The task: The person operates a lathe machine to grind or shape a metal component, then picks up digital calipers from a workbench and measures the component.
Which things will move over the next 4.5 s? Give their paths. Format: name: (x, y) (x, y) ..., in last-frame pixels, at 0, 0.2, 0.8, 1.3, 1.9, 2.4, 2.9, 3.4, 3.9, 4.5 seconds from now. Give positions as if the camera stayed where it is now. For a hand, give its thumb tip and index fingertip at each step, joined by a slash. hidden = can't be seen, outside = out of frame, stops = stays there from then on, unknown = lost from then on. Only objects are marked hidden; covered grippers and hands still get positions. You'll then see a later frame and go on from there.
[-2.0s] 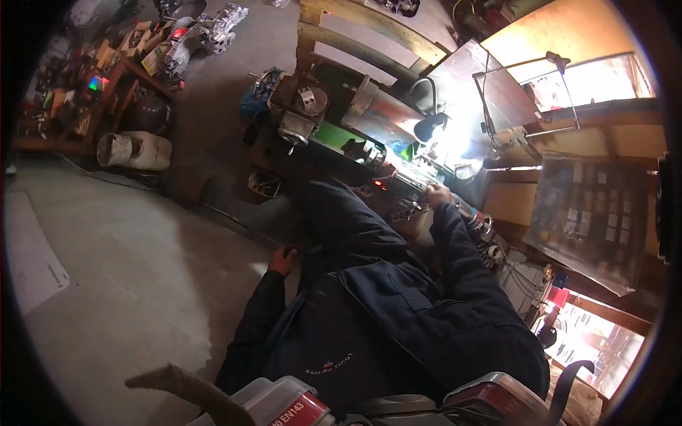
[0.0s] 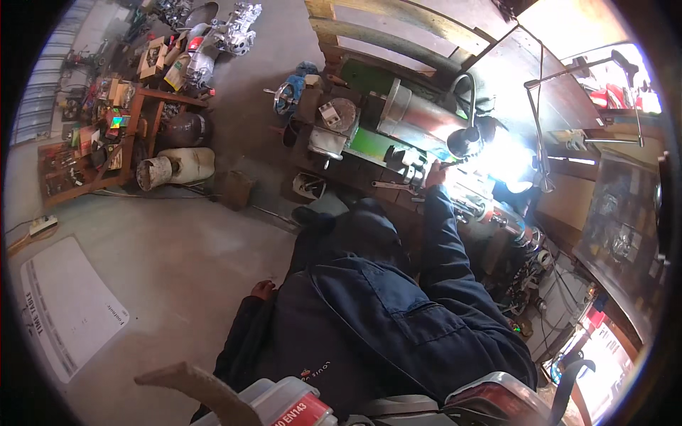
small dark brush: (452, 164) (451, 163) (447, 160) (448, 159) (440, 160) (441, 159) (444, 158) (441, 157) (436, 157) hidden
left hand: (271, 282)/(270, 280) (271, 281)/(270, 280) (274, 278)/(273, 278) (277, 281)/(276, 279) (272, 271)/(271, 269) (273, 274)/(271, 272) (276, 269)/(274, 267) (274, 268)/(272, 266) (270, 262)/(269, 261) (264, 259)/(264, 257)
right hand: (435, 155)/(435, 162) (434, 154)/(433, 162) (434, 150)/(435, 157) (428, 150)/(438, 157) (424, 149)/(434, 158) (425, 147)/(429, 156) (423, 146)/(433, 155) (425, 149)/(429, 151) (421, 149)/(423, 154) (464, 173)/(468, 181)

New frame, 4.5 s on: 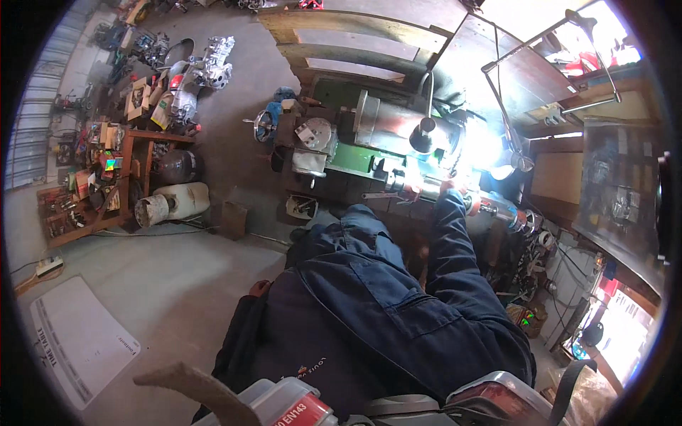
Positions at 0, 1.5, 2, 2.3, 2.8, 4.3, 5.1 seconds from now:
small dark brush: hidden hidden (250, 138) (257, 112) (296, 101) hidden hidden
left hand: (268, 281)/(268, 280) (227, 271)/(227, 273) (187, 224)/(187, 225) (170, 162)/(170, 162) outside (402, 49)/(411, 42) (402, 50)/(412, 42)
right hand: (448, 171)/(455, 177) (272, 210)/(284, 207) (239, 144)/(251, 138) (249, 110)/(261, 108) (309, 98)/(306, 101) (427, 128)/(428, 133) (421, 127)/(423, 136)

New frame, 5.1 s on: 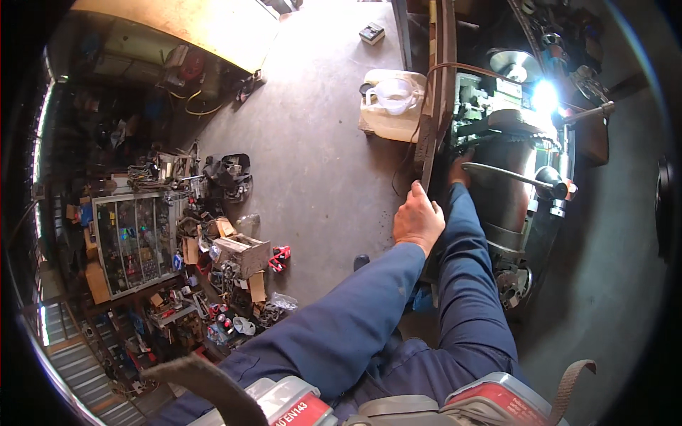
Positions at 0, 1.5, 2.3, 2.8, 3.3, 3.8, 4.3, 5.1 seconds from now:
right hand: (461, 155)/(467, 152) (446, 165)/(453, 162) (446, 152)/(451, 153) (445, 166)/(449, 166) (455, 152)/(459, 147) (443, 166)/(449, 159) (450, 178)/(454, 177) (449, 216)/(454, 210)

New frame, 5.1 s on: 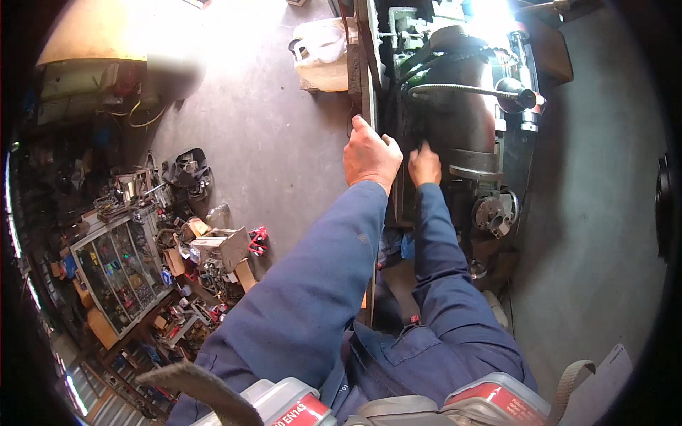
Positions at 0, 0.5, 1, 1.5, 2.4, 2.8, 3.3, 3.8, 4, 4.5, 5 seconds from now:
small dark brush: (423, 142) (416, 108) (415, 156) (428, 186) (405, 164) (410, 156) (405, 146) (401, 134) (414, 130) hidden hidden
left hand: (386, 136)/(360, 125) (386, 135)/(360, 126) (376, 129)/(356, 118) (372, 130)/(354, 119) (376, 133)/(355, 122) stops
right hand: (417, 152)/(422, 146) (409, 119)/(415, 113) (406, 168)/(412, 166) (422, 186)/(423, 195) (396, 165)/(399, 172) (400, 158)/(402, 165) (396, 151)/(397, 157) (398, 140)/(395, 144) (405, 136)/(401, 140) (397, 128)/(393, 131) (400, 111)/(396, 116)

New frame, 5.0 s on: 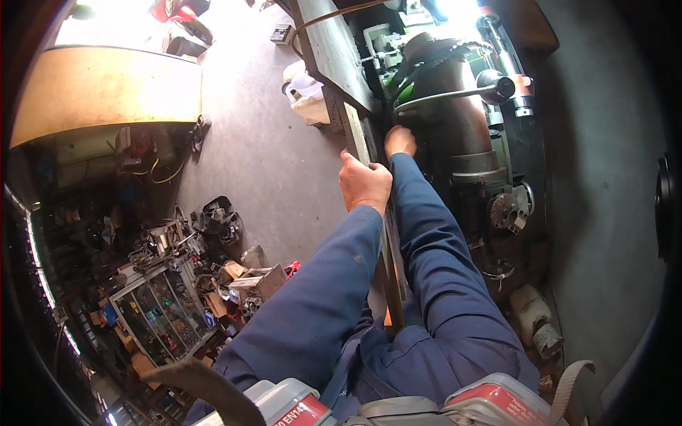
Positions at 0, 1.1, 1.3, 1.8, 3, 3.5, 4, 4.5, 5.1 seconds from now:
small dark brush: hidden (414, 130) (421, 155) (429, 189) (430, 232) (438, 200) (442, 229) (450, 219) (452, 225)
right hand: (397, 130)/(395, 136) (416, 142)/(415, 144) (420, 161)/(420, 162) (425, 201)/(427, 192) (421, 243)/(427, 231) (425, 211)/(434, 200) (432, 239)/(437, 227) (442, 228)/(446, 218) (444, 233)/(448, 223)

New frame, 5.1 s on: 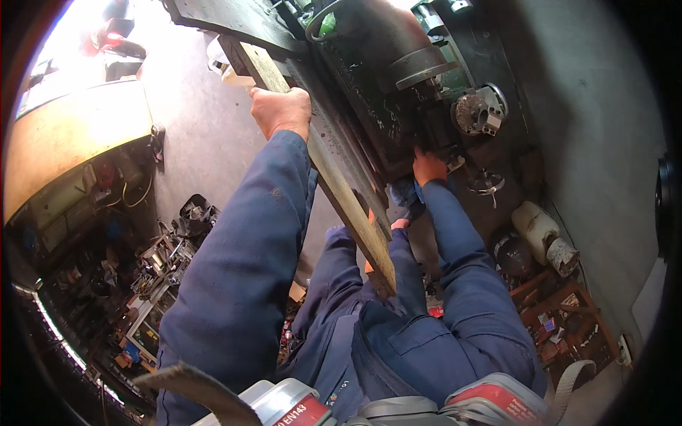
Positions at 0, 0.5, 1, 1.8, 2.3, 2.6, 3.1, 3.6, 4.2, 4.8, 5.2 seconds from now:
small dark brush: (423, 149) (414, 132) (415, 138) hidden hidden hidden (351, 57) hidden hidden hidden hidden
left hand: (290, 93)/(267, 92) (290, 92)/(265, 92) (292, 91)/(271, 93) (305, 90)/(285, 91) stops
right hand: (417, 160)/(418, 148) (407, 145)/(410, 135) (406, 149)/(409, 138) (350, 54)/(353, 46) (339, 31)/(344, 28) (345, 50)/(349, 50) (349, 63)/(356, 65) (327, 37)/(334, 33) (327, 36)/(336, 33) (332, 40)/(340, 36) (332, 43)/(338, 44)

